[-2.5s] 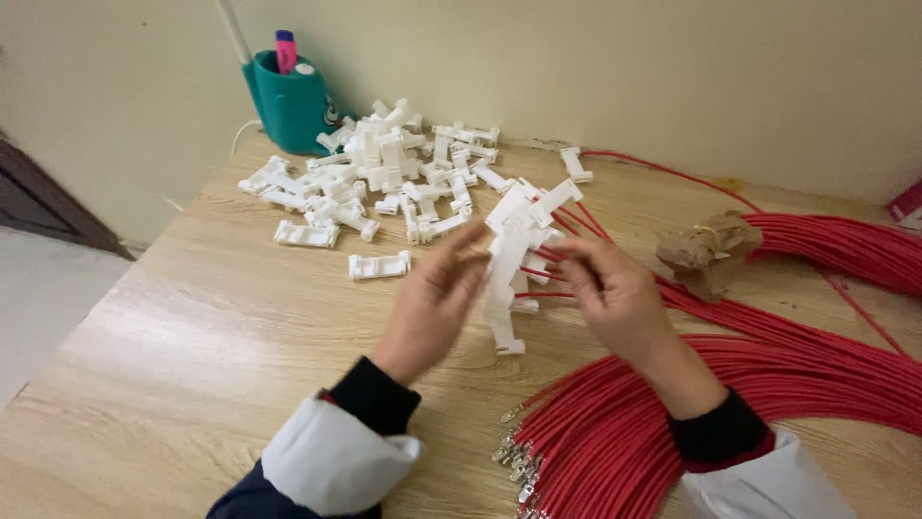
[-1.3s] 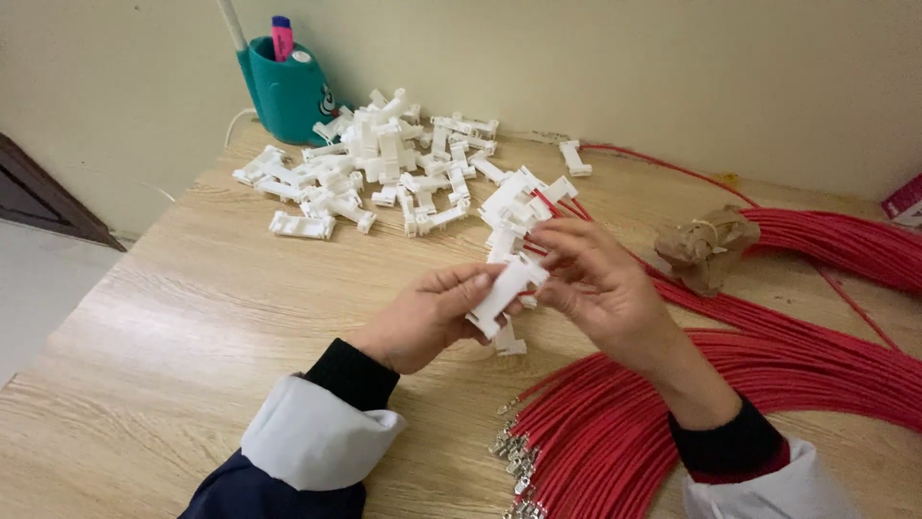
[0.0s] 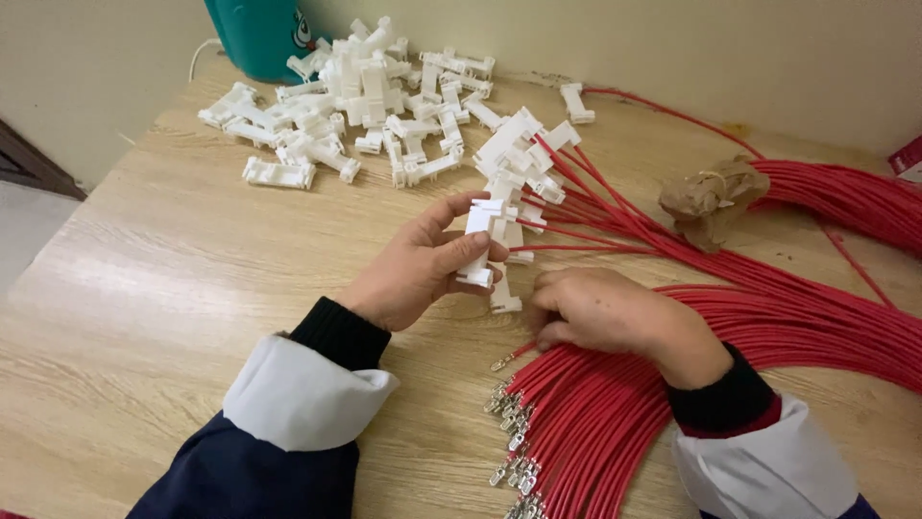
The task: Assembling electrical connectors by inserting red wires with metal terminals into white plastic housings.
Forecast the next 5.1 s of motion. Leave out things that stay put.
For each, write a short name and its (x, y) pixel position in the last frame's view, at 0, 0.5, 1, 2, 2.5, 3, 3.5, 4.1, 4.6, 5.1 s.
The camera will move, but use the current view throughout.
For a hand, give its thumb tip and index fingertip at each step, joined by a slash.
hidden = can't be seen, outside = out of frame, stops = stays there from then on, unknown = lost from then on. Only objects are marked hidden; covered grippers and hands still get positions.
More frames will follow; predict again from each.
white plastic housing: (481, 241) (480, 239) (485, 243) (506, 243) (534, 163) (535, 132) stops
white plastic housing: (434, 167) (434, 167) (434, 167) (434, 167) (434, 167) (434, 167) (445, 142) (520, 234) (482, 234) (486, 239)
red wire with metal terminal: (524, 349) (549, 221) (546, 225) (541, 226) (586, 169) (602, 166) (592, 162) stops
red wire with metal terminal: hidden hidden hidden hidden hidden hidden hidden hidden (536, 355) (535, 283)
left hand: (486, 238)/(490, 200) (484, 234)/(483, 192) (489, 241)/(490, 201) (518, 259)/(505, 208) (440, 191)/(444, 171) (430, 170)/(439, 154) (438, 164)/(447, 130) (523, 251)/(519, 192) (491, 224)/(496, 192) (490, 227)/(495, 199)
right hand: (531, 347)/(536, 333) (559, 227)/(559, 224) (559, 220)/(557, 235) (552, 228)/(549, 240) (604, 193)/(590, 174) (630, 196)/(616, 161) (612, 198)/(602, 171) (536, 241)/(523, 208) (553, 355)/(548, 343) (554, 276)/(547, 283)

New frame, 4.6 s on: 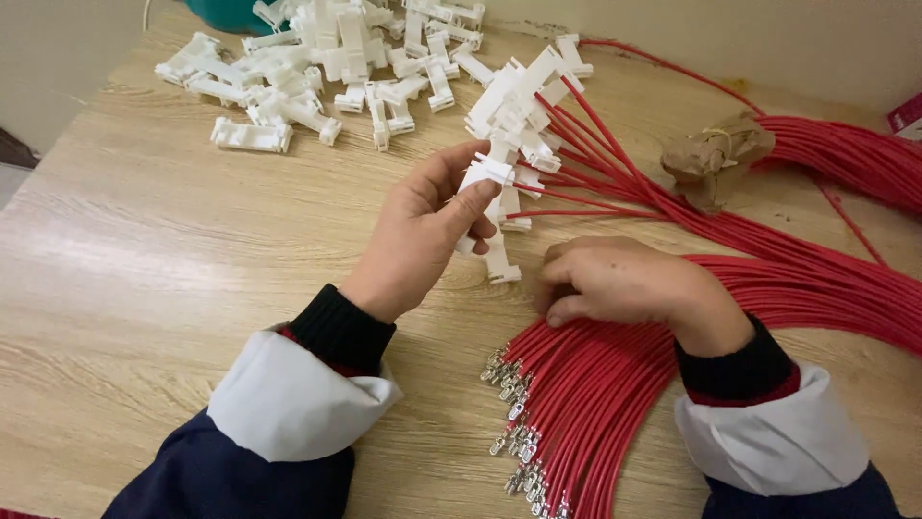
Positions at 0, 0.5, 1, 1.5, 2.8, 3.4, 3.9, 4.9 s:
white plastic housing: (483, 199) (486, 205) (477, 203) (474, 200) (497, 197) (591, 50) (539, 62) hidden
white plastic housing: (251, 136) (251, 136) (251, 136) (251, 136) (251, 136) (251, 136) (263, 148) (519, 193)
red wire with metal terminal: (536, 326) (536, 252) (549, 177) (541, 185) (536, 187) (639, 87) (598, 113) hidden
left hand: (490, 189)/(494, 154) (488, 193)/(492, 162) (470, 180)/(480, 152) (468, 180)/(472, 150) (498, 203)/(495, 166) (328, 117)/(325, 73) (254, 156)/(246, 123) (504, 212)/(520, 171)
right hand: (553, 325)/(548, 313) (556, 244)/(548, 252) (566, 180)/(555, 184) (564, 194)/(555, 196) (552, 191)/(545, 195) (655, 138)/(645, 110) (612, 172)/(604, 142) (564, 185)/(556, 162)

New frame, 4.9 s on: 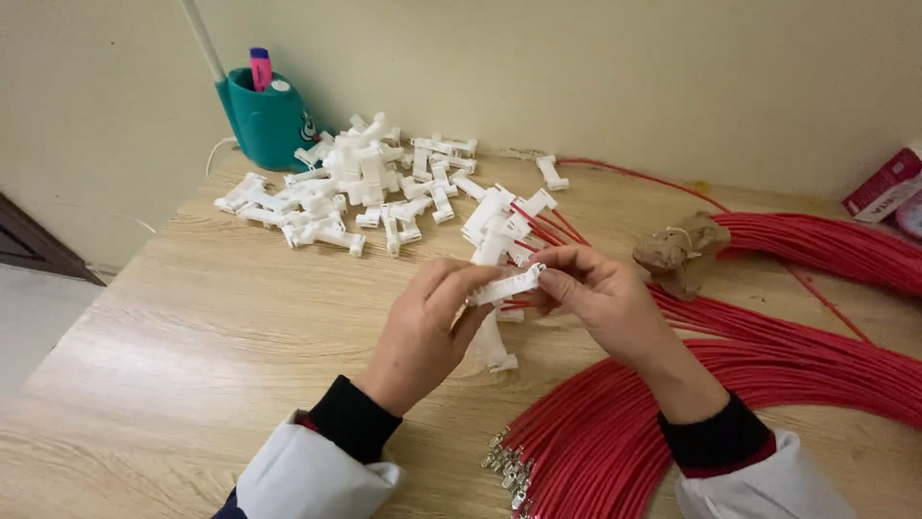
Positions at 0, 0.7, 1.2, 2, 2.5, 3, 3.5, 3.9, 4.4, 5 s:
white plastic housing: (506, 285) (485, 292) (486, 297) (482, 295) (482, 294) (486, 295) stops
red wire with metal terminal: hidden hidden hidden (537, 420) (547, 427) (533, 366) (549, 314) (568, 282) (560, 298) (562, 301)
left hand: (493, 302)/(502, 269) (476, 284)/(480, 255) (480, 289)/(485, 260) (476, 286)/(481, 255) (476, 290)/(486, 257) (476, 287)/(480, 255) (482, 295)/(497, 279) (484, 296)/(484, 260) stops
right hand: (544, 277)/(537, 258) (539, 399)/(536, 386) (533, 407)/(535, 398) (546, 415)/(555, 404) (563, 430)/(566, 415) (549, 357)/(543, 362) (567, 314)/(553, 318) (592, 301)/(582, 295) (584, 301)/(581, 314) (589, 307)/(583, 316)

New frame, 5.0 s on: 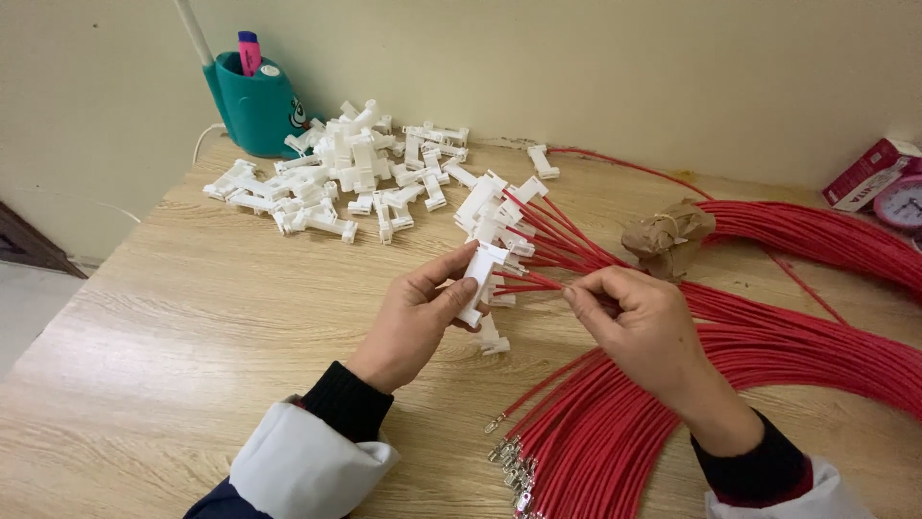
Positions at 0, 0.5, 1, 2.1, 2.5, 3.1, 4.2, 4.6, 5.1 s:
white plastic housing: (478, 283) (482, 285) (493, 289) (530, 162) (504, 181) (504, 176) hidden hidden hidden
white plastic housing: (333, 225) (333, 225) (333, 225) (333, 225) (341, 229) (438, 235) (462, 295) stops
red wire with metal terminal: (549, 283) (549, 284) (546, 287) (582, 195) (557, 216) hidden hidden hidden hidden
red wire with metal terminal: (542, 386) (542, 386) (542, 386) (542, 386) (542, 386) (542, 386) (516, 401) (529, 283) (531, 269)
left hand: (473, 281)/(477, 244) (477, 290)/(481, 254) (492, 300)/(495, 265) (323, 237)/(322, 208) (327, 241)/(339, 208) (432, 262)/(432, 216) (446, 268)/(454, 244) (453, 276)/(459, 247) (457, 278)/(467, 253)
right hand: (575, 288)/(569, 297) (574, 289)/(567, 299) (566, 294)/(560, 302) (605, 231)/(597, 211) (584, 254)/(572, 230) (514, 288)/(514, 236) (533, 396)/(528, 390) (548, 284)/(543, 290) (549, 271)/(545, 277)

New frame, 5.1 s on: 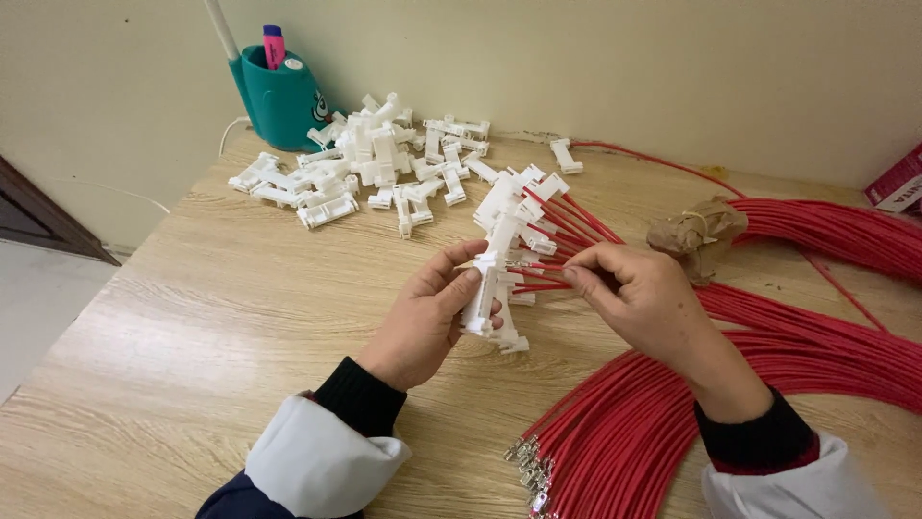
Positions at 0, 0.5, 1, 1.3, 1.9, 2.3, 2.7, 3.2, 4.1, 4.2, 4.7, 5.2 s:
white plastic housing: (480, 294) (487, 296) (484, 294) (484, 289) (483, 290) (497, 294) (513, 225) (541, 168) stops
white plastic housing: (329, 211) (329, 211) (329, 211) (329, 211) (329, 211) (329, 211) (329, 211) (329, 208) (454, 243) (494, 275) (513, 303) (476, 291)
red wire with metal terminal: (552, 267) (550, 277) (551, 279) (553, 280) (543, 281) (540, 282) (568, 223) (591, 199) (584, 202) stops
left hand: (476, 274)/(487, 249) (480, 274)/(485, 250) (483, 274)/(480, 250) (488, 276)/(488, 247) (488, 275)/(484, 246) (502, 290)/(497, 260) (439, 235)/(442, 210) (320, 222)/(321, 204) (435, 250)/(448, 256) (473, 280)/(497, 294) (519, 309)/(524, 335) (481, 277)/(500, 280)
right hand: (571, 270)/(566, 275) (572, 271)/(569, 289) (574, 282)/(570, 297) (576, 281)/(570, 297) (565, 284)/(561, 301) (559, 283)/(552, 300) (585, 255)/(574, 226) (618, 251)/(600, 222) (556, 288)/(556, 233) (557, 286)/(548, 227) (523, 297)/(509, 263) (562, 409)/(556, 403)

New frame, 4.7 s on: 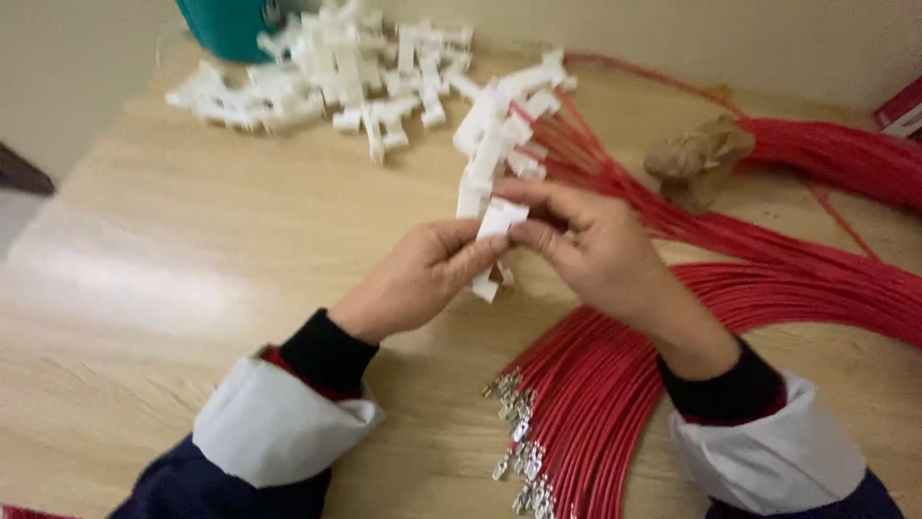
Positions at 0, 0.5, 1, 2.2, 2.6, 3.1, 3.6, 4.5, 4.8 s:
white plastic housing: (498, 231) (458, 218) (455, 219) (459, 222) (459, 222) (466, 220) (478, 225) (604, 30) (539, 77)
red wire with metal terminal: hidden (528, 354) (514, 346) (533, 201) (533, 204) (531, 203) (523, 212) (642, 93) (593, 126)
left hand: (505, 238)/(510, 266) (463, 202)/(485, 206) (463, 201)/(472, 200) (461, 203)/(467, 172) (467, 211)/(457, 175) (469, 211)/(464, 174) (481, 223)/(477, 180) (200, 112)/(190, 83) (161, 90)/(149, 67)
right hand: (510, 224)/(495, 185) (549, 342)/(543, 336) (526, 345)/(532, 324) (561, 201)/(546, 210) (557, 207)/(547, 217) (556, 203)/(542, 216) (545, 208)/(530, 216) (656, 150)/(659, 113) (628, 184)/(616, 153)

